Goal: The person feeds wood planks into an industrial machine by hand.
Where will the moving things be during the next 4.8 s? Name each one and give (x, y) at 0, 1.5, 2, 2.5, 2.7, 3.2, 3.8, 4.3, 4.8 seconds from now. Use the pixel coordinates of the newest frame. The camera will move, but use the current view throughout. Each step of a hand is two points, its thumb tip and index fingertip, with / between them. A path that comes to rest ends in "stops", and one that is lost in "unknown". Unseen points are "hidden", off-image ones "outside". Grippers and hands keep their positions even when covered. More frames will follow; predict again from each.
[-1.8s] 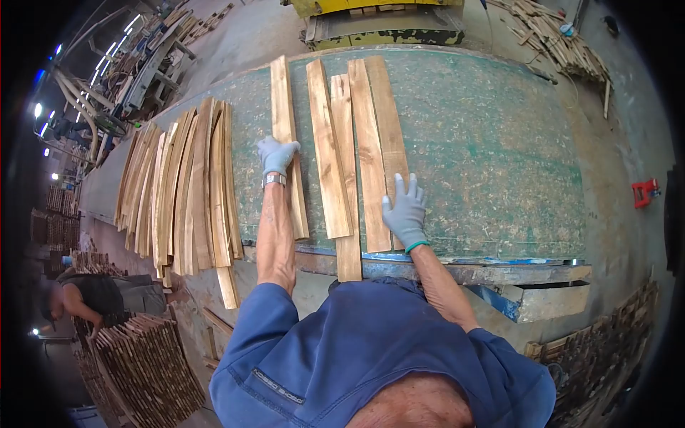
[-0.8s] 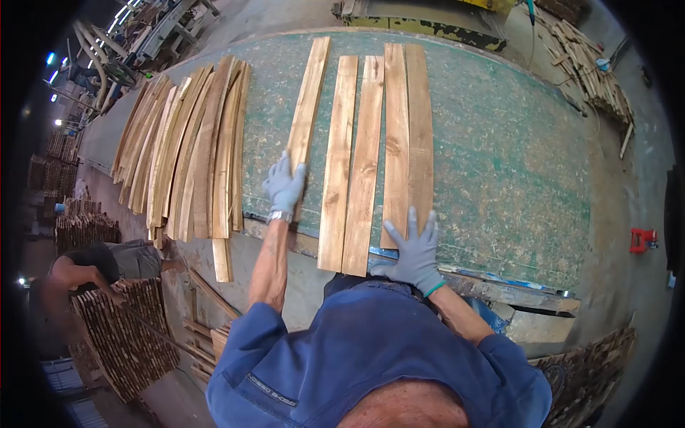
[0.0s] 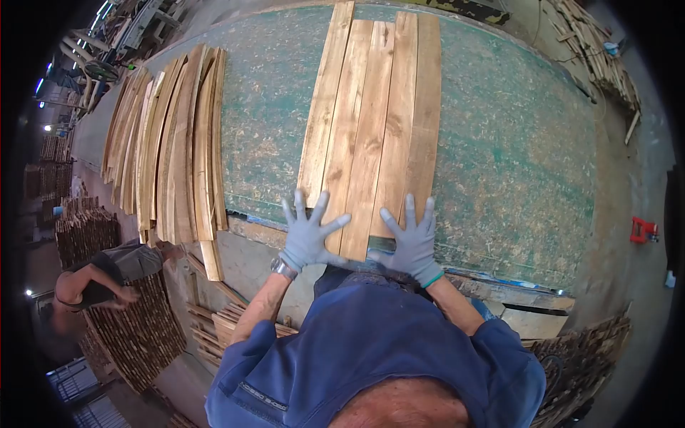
light wooden plank: (323, 102) outside outside outside outside outside hidden hidden hidden
knotty wooden plank: (346, 128) outside outside outside outside outside hidden hidden hidden
knotty wooden plank: (371, 134) outside outside outside outside outside hidden hidden hidden
tan wooden plank: (399, 120) outside outside outside outside outside hidden hidden hidden
brown wooden plank: (426, 120) outside outside outside outside outside hidden hidden hidden
olive-tan wooden plank: hidden hidden hidden hidden hidden hidden (378, 109) (323, 106) (274, 128)
light wooden plank: hidden hidden hidden hidden hidden (232, 104) (304, 124) (304, 138) (304, 138)
pale wooden plank: hidden hidden hidden hidden hidden hidden (368, 138) (374, 123) (369, 123)
wooden plank with dark face: hidden hidden hidden hidden hidden hidden (402, 130) (403, 122) (417, 117)
golden wooden plank: hidden hidden hidden hidden hidden (250, 122) (427, 143) (469, 159) (469, 159)
left hand: (346, 260)/(347, 214) (400, 16)/outside (400, 5)/outside (169, 137)/(168, 138) (187, 126)/(179, 133) (257, 97)/(231, 112) (328, 90)/(280, 80) (332, 120)/(314, 93) (213, 173)/(192, 169)
right hand: (373, 255)/(384, 212) (415, 11)/outside (418, 2)/outside (374, 15)/outside (296, 72)/(298, 53) (257, 168)/(263, 124) (418, 183)/(440, 154) (363, 227)/(395, 183) (411, 232)/(436, 194)

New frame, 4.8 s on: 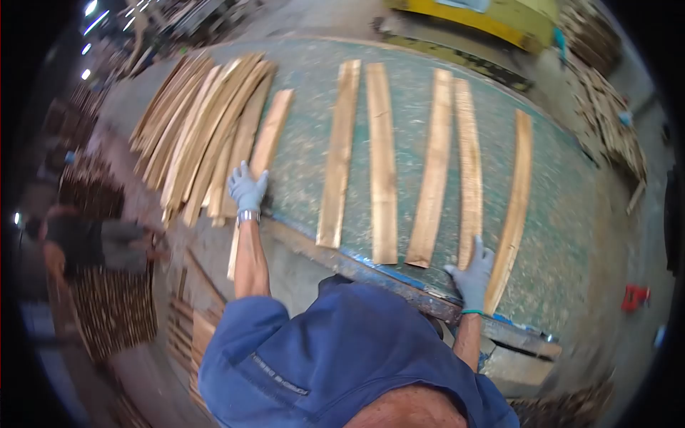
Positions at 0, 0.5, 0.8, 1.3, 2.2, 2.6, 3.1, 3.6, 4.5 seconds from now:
pinkish wooden plank: (255, 173) (302, 157) (356, 144) (370, 126) (409, 31) (410, 32) (405, 28) (390, 21) hidden
olive-tan wooden plank: (339, 150) (339, 150) (378, 148) (390, 131) (424, 34) (423, 34) (419, 29) (402, 22) hidden
light wooden plank: (382, 160) (382, 160) (382, 160) (411, 143) (437, 41) (436, 38) (431, 33) (413, 24) hidden
pale wooden plank: (436, 166) (436, 166) (436, 166) (432, 152) (452, 47) (450, 42) (446, 37) (425, 27) hidden
wooden plank with dark face: (471, 171) (470, 183) (453, 176) (453, 158) (467, 53) (464, 46) (460, 40) (435, 28) hidden
golden wooden plank: (517, 209) (517, 203) (478, 185) (476, 159) (479, 52) (476, 48) (470, 41) (445, 30) hidden
left hand: (270, 174)/(248, 163) (309, 135)/(287, 135) (364, 125)/(348, 113) (379, 263)/(385, 215) (431, 87)/(429, 62) (438, 65)/(432, 51) (436, 52)/(430, 37) (185, 127)/(174, 135) (325, 100)/(311, 110)
right hand: (452, 269)/(478, 238) (497, 250)/(521, 243) (460, 223)/(476, 211) (401, 264)/(436, 235) (454, 92)/(474, 79) (454, 70)/(473, 63) (458, 62)/(474, 54) (439, 69)/(443, 55) (329, 181)/(355, 143)

